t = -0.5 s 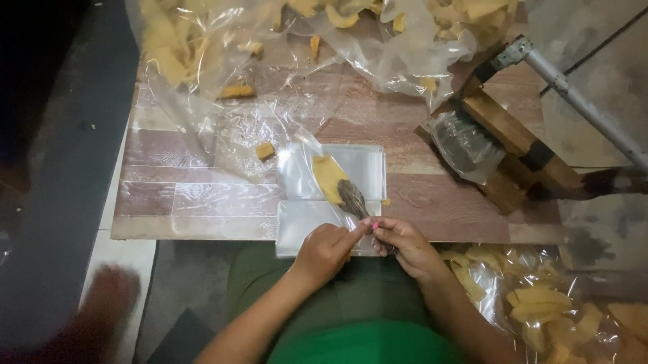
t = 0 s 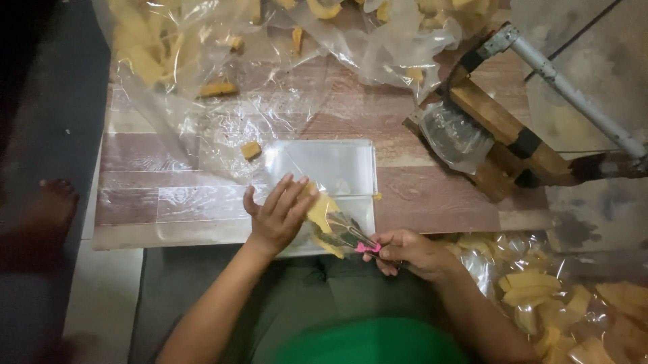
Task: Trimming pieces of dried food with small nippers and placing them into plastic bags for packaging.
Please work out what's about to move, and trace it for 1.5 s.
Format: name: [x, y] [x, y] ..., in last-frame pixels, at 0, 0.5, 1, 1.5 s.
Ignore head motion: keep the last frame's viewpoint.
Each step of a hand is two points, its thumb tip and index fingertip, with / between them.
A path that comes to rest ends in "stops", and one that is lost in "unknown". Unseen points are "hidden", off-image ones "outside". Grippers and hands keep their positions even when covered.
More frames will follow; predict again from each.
metal tongs with pink band: [356, 241] [373, 123] [361, 112] [351, 103]
small clear bag of yellow food pieces: [318, 209] [239, 177] [294, 208] [296, 216]
curved yellow food strip: [323, 11] [316, 34] [309, 54] [304, 72]
left hand: [307, 201]/[315, 193] [270, 187]/[227, 166] [289, 214]/[277, 191] [281, 210]/[286, 191]
right hand: [378, 251]/[369, 254] [381, 150]/[389, 125] [351, 23]/[350, 21] [368, 118]/[369, 106]

